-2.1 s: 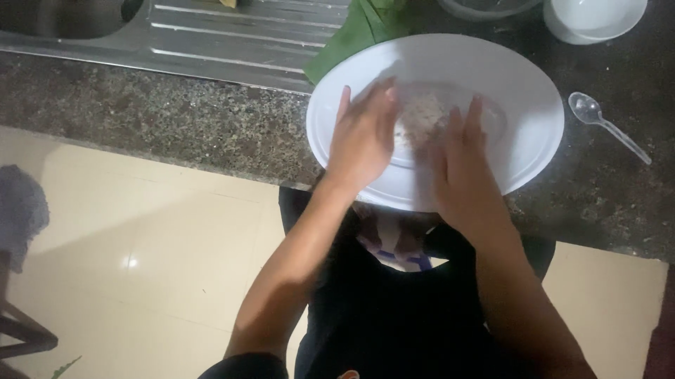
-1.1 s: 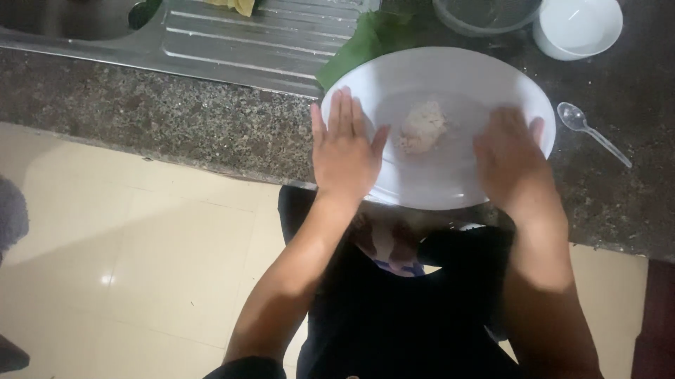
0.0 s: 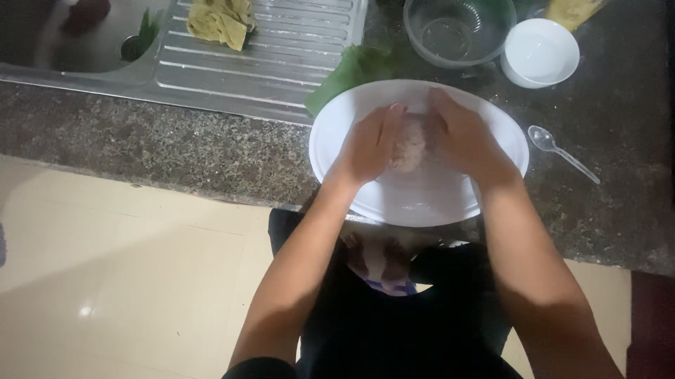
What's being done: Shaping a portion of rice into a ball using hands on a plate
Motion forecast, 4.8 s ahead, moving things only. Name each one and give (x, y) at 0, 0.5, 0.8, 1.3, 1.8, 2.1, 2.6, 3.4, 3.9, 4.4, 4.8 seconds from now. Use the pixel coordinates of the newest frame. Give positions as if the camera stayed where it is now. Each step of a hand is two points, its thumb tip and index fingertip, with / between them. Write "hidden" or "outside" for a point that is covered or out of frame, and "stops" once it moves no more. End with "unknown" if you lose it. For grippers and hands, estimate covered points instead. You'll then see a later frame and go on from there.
left hand: (402, 104)/(410, 111) (391, 100)/(399, 92) (390, 103)/(395, 92) (415, 103)/(415, 124) (384, 93)/(406, 108) (397, 120)/(407, 123) (382, 119)/(371, 95) (371, 115)/(367, 95) (387, 125)/(389, 107) (399, 110)/(415, 120) (394, 104)/(414, 117)
right hand: (431, 116)/(426, 106) (416, 101)/(409, 94) (436, 89)/(418, 94) (439, 93)/(421, 104) (420, 85)/(396, 97) (448, 105)/(426, 111) (424, 105)/(399, 109) (414, 93)/(392, 109) (464, 73)/(437, 85) (480, 107)/(443, 118) (461, 105)/(423, 112)

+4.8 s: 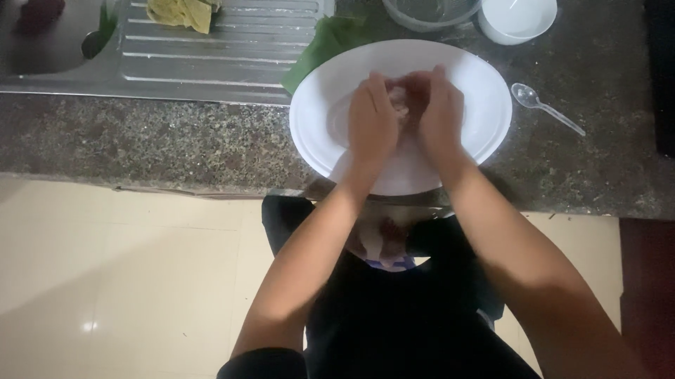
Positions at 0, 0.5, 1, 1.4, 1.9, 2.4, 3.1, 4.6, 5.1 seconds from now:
small mound of white rice: (399, 106) (402, 107) (401, 104) (394, 107) (397, 123) stops
left hand: (373, 75)/(395, 88) (378, 78)/(385, 65) (382, 79)/(386, 66) (370, 72)/(387, 68) (406, 157)/(407, 83) (410, 136)/(407, 101) (397, 102)/(400, 68) (394, 132)/(401, 103) (393, 139)/(399, 94)
right hand: (441, 68)/(403, 81) (418, 68)/(383, 80) (417, 69)/(382, 79) (417, 67)/(384, 79) (461, 47)/(423, 64) (427, 65)/(392, 78) (431, 51)/(417, 55) (438, 145)/(430, 110) (422, 154)/(423, 105)

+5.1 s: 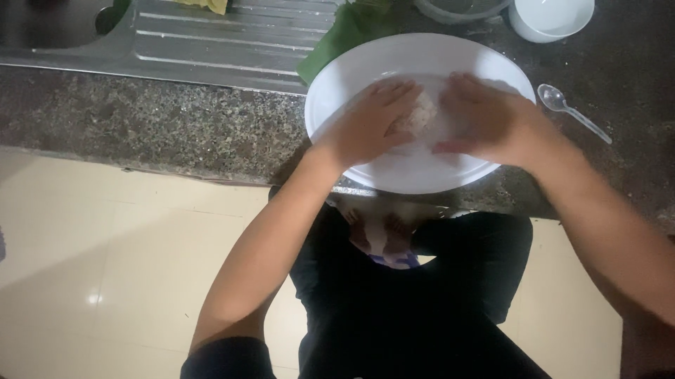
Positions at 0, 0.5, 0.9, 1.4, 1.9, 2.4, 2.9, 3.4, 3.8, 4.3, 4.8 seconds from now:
left hand: (411, 135)/(421, 88) (375, 142)/(369, 115) (418, 162)/(387, 127) (411, 151)/(378, 119) (396, 135)/(391, 100) (424, 163)/(386, 131) (388, 134)/(389, 106) (394, 127)/(390, 113) (387, 124)/(380, 105) (401, 118)/(411, 104) (398, 118)/(404, 109)
right hand: (441, 152)/(445, 101) (472, 138)/(474, 117) (426, 172)/(453, 150) (426, 159)/(456, 112) (456, 123)/(463, 133) (437, 134)/(440, 125) (422, 149)/(427, 98) (423, 137)/(421, 98) (434, 129)/(435, 92) (406, 138)/(408, 98) (399, 130)/(404, 99)

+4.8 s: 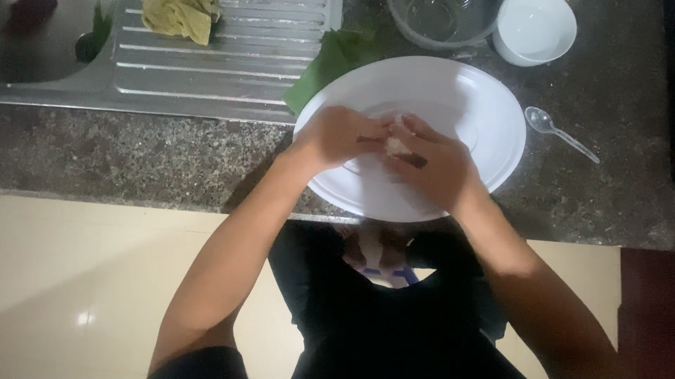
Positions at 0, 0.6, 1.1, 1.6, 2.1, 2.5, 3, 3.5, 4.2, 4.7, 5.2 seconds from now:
small mound of white rice: (397, 141) (398, 144) (403, 143) (408, 143) (409, 143) (409, 142) (408, 140) (406, 140) (407, 138) (414, 142) (425, 148)
left hand: (387, 146)/(392, 136) (388, 144)/(394, 132) (404, 169)/(404, 113) (409, 164)/(412, 117) (409, 160)/(412, 122) (411, 157)/(413, 124) (392, 153)/(395, 122) (391, 157)/(403, 127) (394, 150)/(405, 128) (412, 143)/(414, 122) (423, 144)/(427, 133)
right hand: (389, 159)/(392, 128) (392, 160)/(392, 127) (413, 163)/(423, 127) (430, 115)/(427, 111) (418, 164)/(418, 129) (415, 153)/(414, 129) (419, 163)/(416, 132) (436, 132)/(432, 128) (440, 121)/(432, 113) (442, 118)/(438, 117) (431, 141)/(430, 140)

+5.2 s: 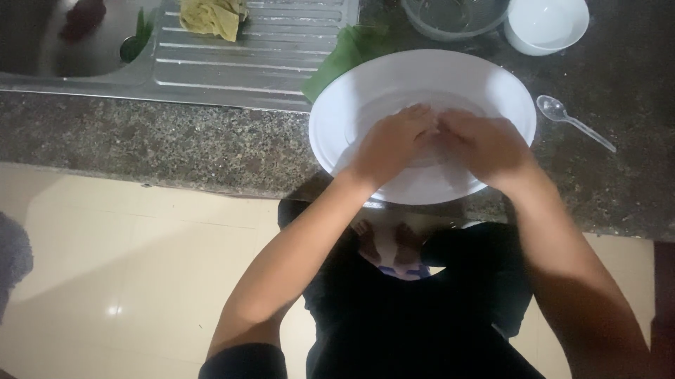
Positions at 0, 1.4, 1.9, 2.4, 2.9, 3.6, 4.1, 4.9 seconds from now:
small mound of white rice: (433, 132) (419, 126) (423, 126) (425, 126) (426, 126) (423, 117) (418, 124) (415, 123)
left hand: (432, 128)/(436, 119) (412, 122)/(419, 102) (413, 142)/(419, 111) (432, 147)/(431, 109) (428, 139)/(432, 110) (405, 94)/(406, 78) (425, 145)/(412, 101) (400, 136)/(415, 110)
right hand: (438, 123)/(438, 123) (446, 121)/(441, 119) (447, 131)/(448, 128) (456, 127)/(451, 122) (440, 141)/(438, 120) (445, 80)/(429, 84) (421, 84)/(418, 106) (418, 111)/(417, 92)

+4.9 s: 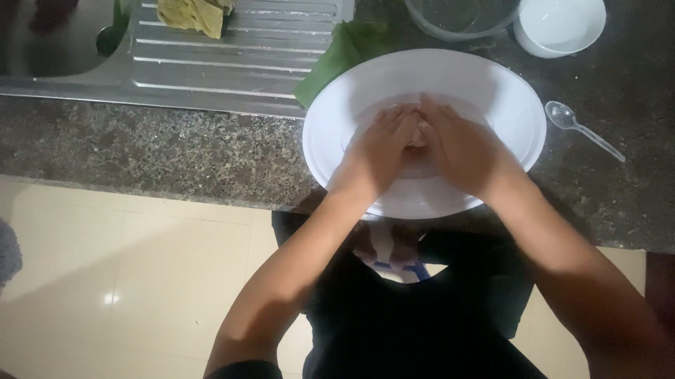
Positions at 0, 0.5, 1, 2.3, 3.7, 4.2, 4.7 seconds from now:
left hand: (402, 147)/(417, 119) (397, 166)/(402, 120) (400, 151)/(402, 116) (412, 148)/(405, 127) (405, 148)/(409, 121) (421, 147)/(433, 125) (424, 169)/(424, 130)
right hand: (422, 123)/(421, 100) (429, 160)/(429, 114) (431, 152)/(428, 119) (424, 149)/(414, 127) (433, 149)/(437, 120) (408, 165)/(425, 116) (409, 168)/(419, 120)

